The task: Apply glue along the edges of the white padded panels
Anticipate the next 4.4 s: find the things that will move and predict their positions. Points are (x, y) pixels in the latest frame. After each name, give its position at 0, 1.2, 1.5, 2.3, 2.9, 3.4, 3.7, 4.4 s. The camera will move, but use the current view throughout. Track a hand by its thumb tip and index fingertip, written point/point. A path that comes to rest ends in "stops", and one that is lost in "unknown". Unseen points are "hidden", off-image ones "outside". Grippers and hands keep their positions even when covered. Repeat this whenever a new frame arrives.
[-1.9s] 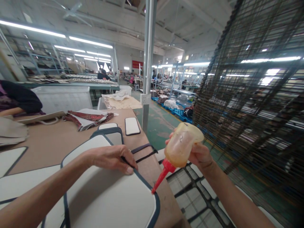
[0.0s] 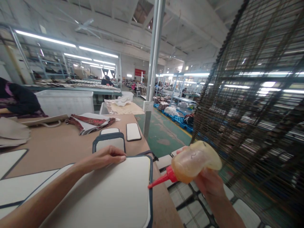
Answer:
glue squeeze bottle with red nozzle: (192, 162) (195, 169) (195, 166) (187, 154) (181, 159) (182, 164) (184, 167) (185, 172)
white padded panel with dark trim: (105, 196) (100, 190) (106, 185) (122, 175) (117, 182) (116, 188) (116, 187) (115, 194)
left hand: (127, 159)/(124, 166) (120, 156)/(118, 160) (120, 153)/(119, 157) (120, 156)/(119, 162) (120, 153)/(120, 157) (121, 149)/(122, 152) stops
right hand: (203, 166)/(192, 147) (206, 174)/(196, 150) (204, 172)/(200, 150) (192, 157)/(195, 145) (187, 162)/(189, 147) (191, 167)/(189, 153) (193, 170)/(191, 154) (194, 175)/(189, 156)

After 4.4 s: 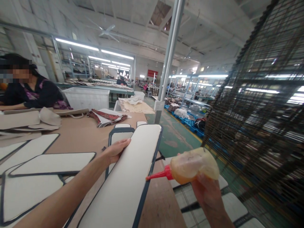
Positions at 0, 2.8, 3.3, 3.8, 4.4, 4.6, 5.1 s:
glue squeeze bottle with red nozzle: (191, 167) (187, 164) (160, 177) (165, 174) (184, 177) (204, 155) (200, 150)
white padded panel with dark trim: (126, 177) hidden (129, 159) (142, 160) (129, 164) (126, 169) (125, 175)
right hand: (200, 170)/(196, 153) (194, 168)/(190, 160) (171, 174)/(166, 169) (175, 173)/(168, 169) (194, 174)/(185, 171) (215, 156)/(209, 150) (209, 151)/(205, 139)

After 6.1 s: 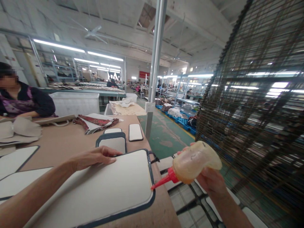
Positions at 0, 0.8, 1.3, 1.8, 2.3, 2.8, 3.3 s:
glue squeeze bottle with red nozzle: (193, 162) (193, 165) (193, 167) (191, 171) (192, 177) (190, 182) (188, 190)
white padded panel with dark trim: (101, 191) (109, 183) (114, 183) (119, 186) (122, 186) (122, 190) (125, 185)
left hand: (117, 161)/(127, 158) (119, 159)/(125, 154) (120, 160)/(124, 155) (126, 159)/(128, 154) (131, 154)/(131, 150) (132, 151)/(134, 149) (134, 147)/(135, 146)
right hand: (202, 167)/(194, 147) (199, 168)/(204, 155) (196, 170)/(202, 159) (194, 175)/(202, 161) (196, 182)/(201, 165) (195, 186)/(198, 168) (193, 194)/(192, 171)

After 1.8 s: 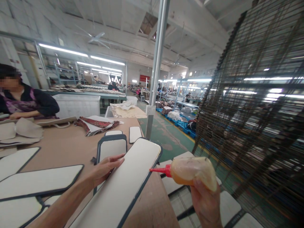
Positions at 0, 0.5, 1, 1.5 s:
glue squeeze bottle with red nozzle: (191, 172) (192, 177) (190, 182) (188, 189)
left hand: (129, 160)/(129, 156) (132, 156)/(132, 152) (134, 153)/(135, 151) (136, 149)/(136, 148)
right hand: (194, 175)/(201, 162) (196, 182)/(200, 166) (195, 186)/(197, 169) (193, 193)/(192, 172)

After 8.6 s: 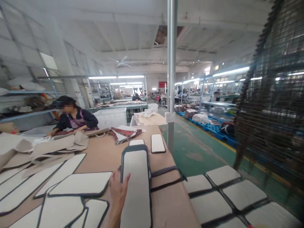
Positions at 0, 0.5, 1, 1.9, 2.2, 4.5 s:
glue squeeze bottle with red nozzle: hidden hidden (220, 200) (254, 193) (267, 202) (253, 213)
white padded panel with dark trim: (136, 187) (138, 181) (137, 184) (139, 205) (140, 221) (121, 208)

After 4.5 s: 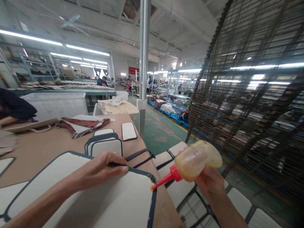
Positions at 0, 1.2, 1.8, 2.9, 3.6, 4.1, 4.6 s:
glue squeeze bottle with red nozzle: (195, 161) (194, 166) (194, 169) (189, 168) (197, 142) (198, 147) (198, 159)
white padded panel with dark trim: (90, 196) (105, 202) (101, 200) (113, 173) (101, 179) (101, 182) (101, 185)
left hand: (129, 168)/(122, 179) (126, 163)/(117, 171) (124, 160)/(118, 167) (123, 147)/(118, 154) (129, 155)/(126, 164) (128, 156)/(124, 165) (123, 152)/(116, 162)
right hand: (206, 163)/(192, 146) (203, 167)/(193, 150) (202, 172)/(191, 154) (198, 167)/(190, 158) (207, 143)/(202, 123) (207, 150)/(201, 131) (210, 158)/(196, 139)

